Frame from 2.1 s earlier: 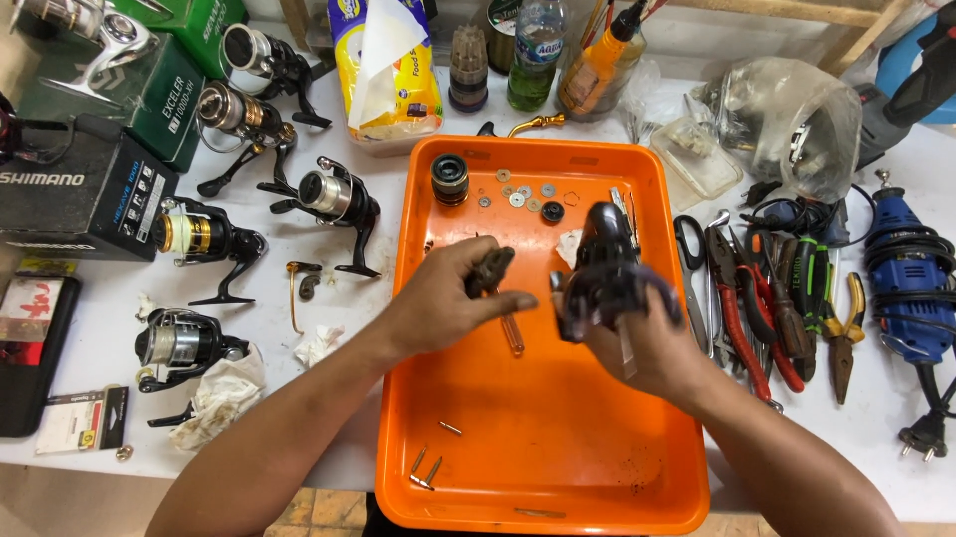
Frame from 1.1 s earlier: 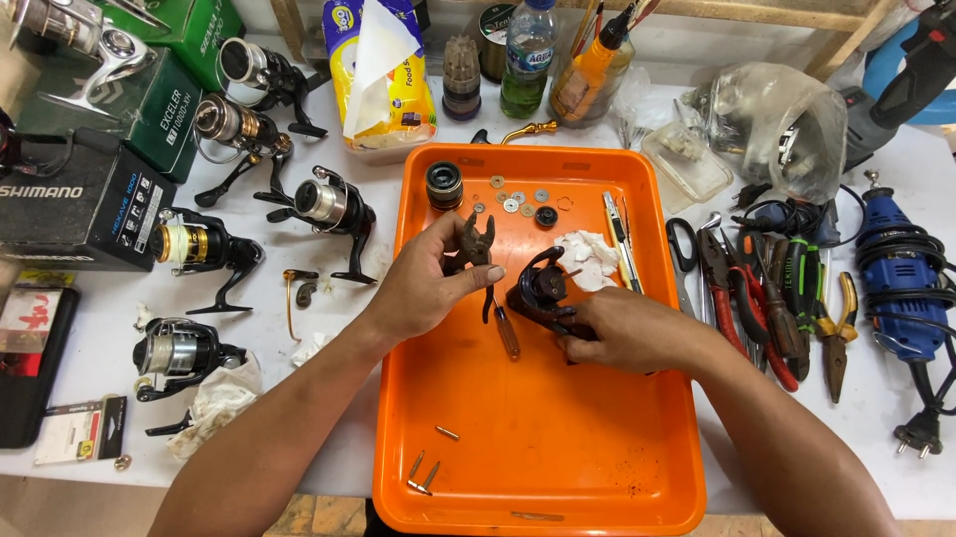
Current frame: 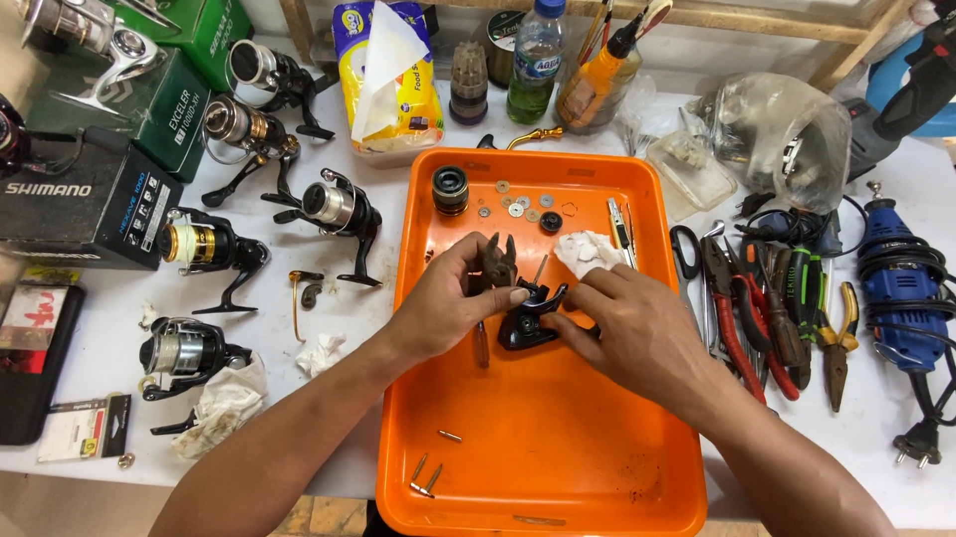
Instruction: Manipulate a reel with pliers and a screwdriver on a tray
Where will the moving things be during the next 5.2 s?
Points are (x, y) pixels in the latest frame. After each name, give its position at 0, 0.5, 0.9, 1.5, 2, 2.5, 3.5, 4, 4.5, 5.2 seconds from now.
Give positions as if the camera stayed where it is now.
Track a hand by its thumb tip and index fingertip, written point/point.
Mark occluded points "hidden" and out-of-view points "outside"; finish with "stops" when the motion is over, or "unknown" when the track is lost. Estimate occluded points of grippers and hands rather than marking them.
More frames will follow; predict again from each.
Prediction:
dark slip-joint pliers: (499, 272) (521, 282) (534, 278) (563, 263) (526, 293) (497, 290) (606, 248) (632, 242) (629, 242) (585, 264)
crumpled white tissue: (587, 252) (587, 252) (587, 252) (587, 252) (587, 252) (587, 252) (589, 258) (599, 250) (503, 285) (480, 260)
left hand: (523, 295)/(505, 274) (532, 306)/(538, 285) (531, 311)/(536, 284) (533, 305)/(535, 251) (535, 314)/(540, 277) (518, 291)/(520, 263) (469, 232)/(466, 191) (464, 227)/(507, 220) (516, 287)/(511, 317) (465, 241)/(465, 291)
right hand: (553, 319)/(567, 310) (540, 325)/(541, 331) (551, 315)/(549, 322) (580, 301)/(571, 311) (554, 338)/(546, 333) (545, 340)/(533, 318) (589, 278)/(604, 247) (615, 264)/(618, 263) (614, 259)/(599, 247) (597, 280)/(601, 248)

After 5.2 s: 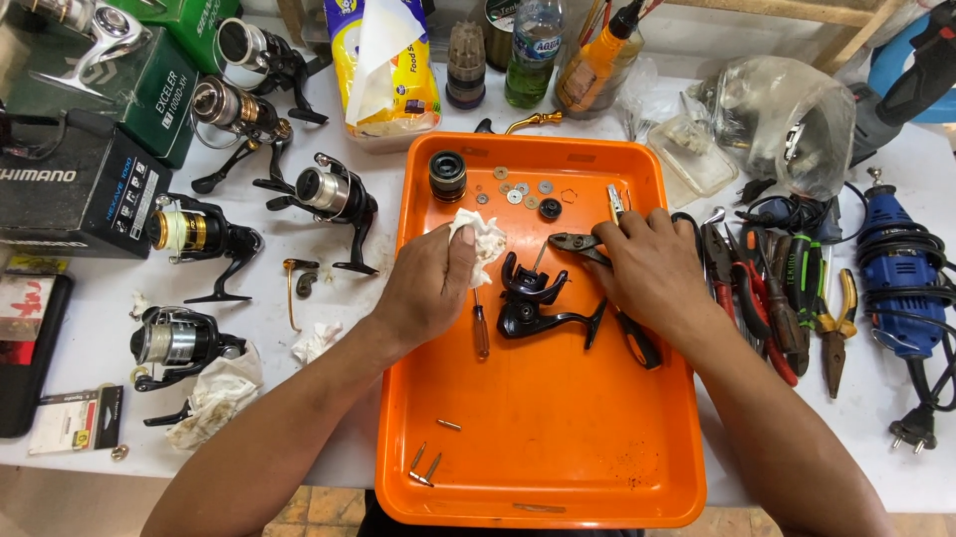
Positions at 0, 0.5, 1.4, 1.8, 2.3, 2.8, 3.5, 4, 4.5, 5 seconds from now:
dark purple spinning reel body: (529, 306) (529, 306) (529, 306) (527, 280) (516, 277) (510, 281) (518, 272) (517, 257) (507, 259) (494, 253)
crumpled white tissue: (478, 243) (465, 230) hidden hidden hidden (430, 274) stops
left hand: (462, 225)/(463, 276) (467, 208)/(453, 259) (478, 277)/(489, 264) (521, 267)/(493, 215) (495, 262)/(543, 235) (512, 279)/(535, 224) (509, 276)/(521, 216) (523, 306)/(520, 210) (535, 290)/(502, 221) (515, 267)/(487, 231)
right hand: (596, 266)/(600, 233) (590, 272)/(590, 236) (577, 328)/(577, 311) (568, 299)/(583, 295) (558, 292)/(565, 280) (550, 277)/(549, 266) (557, 292)/(545, 254) (570, 300)/(567, 291) (550, 346)/(544, 294) (576, 317)/(573, 268)

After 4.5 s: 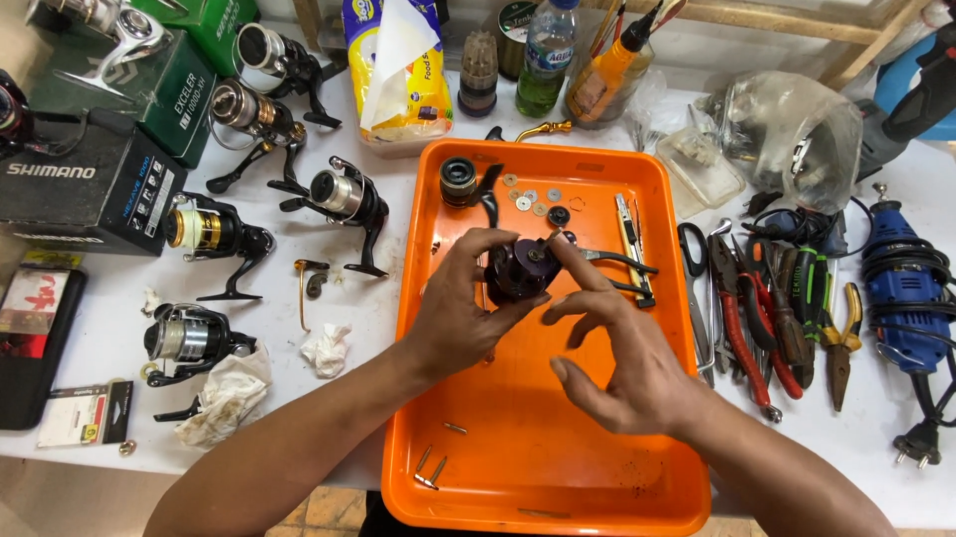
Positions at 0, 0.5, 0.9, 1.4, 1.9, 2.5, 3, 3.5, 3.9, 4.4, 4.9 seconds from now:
dark purple spinning reel body: (517, 268) (505, 263) (535, 302) (534, 283) (513, 249) (457, 225) (467, 226) (464, 231) (463, 232) (450, 232) (436, 230)
dark slip-joint pliers: (600, 258) (600, 258) (600, 258) (600, 258) (600, 258) (600, 258) (600, 258) (570, 262) (555, 285) stops
small translucent orange screwdriver: (490, 355) (490, 355) (490, 355) (490, 355) (490, 355) (490, 355) (490, 355) (490, 355) (490, 355) (490, 355) (493, 320)
left hand: (542, 299)/(512, 232) (523, 276)/(496, 240) (544, 321)/(541, 288) (546, 325)/(531, 260) (531, 290)/(503, 235) (457, 232)/(482, 205) (479, 251)/(484, 208) (469, 246)/(483, 205) (454, 240)/(484, 198) (446, 230)/(477, 204) (443, 233)/(454, 195)
right hand: (557, 355)/(552, 304) (583, 327)/(581, 279) (580, 296)/(570, 261) (644, 261)/(620, 258) (567, 356)/(562, 346) (567, 298)/(568, 229) (663, 227)/(665, 216) (592, 289)/(593, 252) (571, 308)/(566, 273) (530, 339)/(535, 321) (495, 337)/(532, 345)

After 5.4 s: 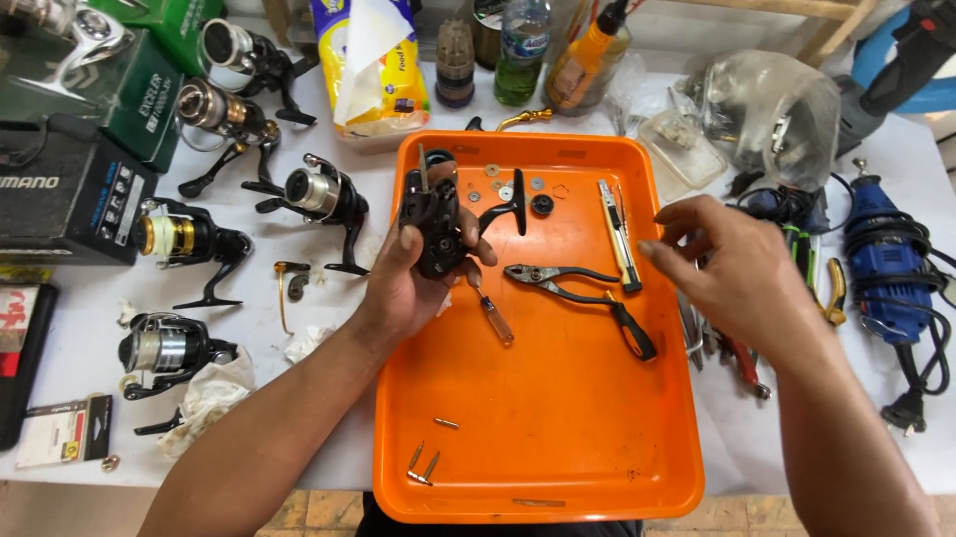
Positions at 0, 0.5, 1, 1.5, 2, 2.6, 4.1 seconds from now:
dark purple spinning reel body: (436, 224) (438, 219) (436, 234) (439, 234) (441, 229) (442, 234) (467, 242)
black and orange screwdriver: (632, 328) (632, 315) (471, 400) (415, 472) (411, 496) (406, 481) (556, 289)
left hand: (407, 232)/(450, 173) (437, 228)/(455, 168) (437, 234)/(457, 207) (438, 241)/(452, 174) (442, 239)/(455, 171) (443, 244)/(462, 175) (507, 274)/(478, 193)
right hand: (651, 250)/(661, 227) (628, 318)/(661, 321) (515, 396)/(499, 395) (430, 452)/(435, 451) (433, 465)/(441, 471) (414, 450)/(436, 455) (532, 289)/(535, 279)

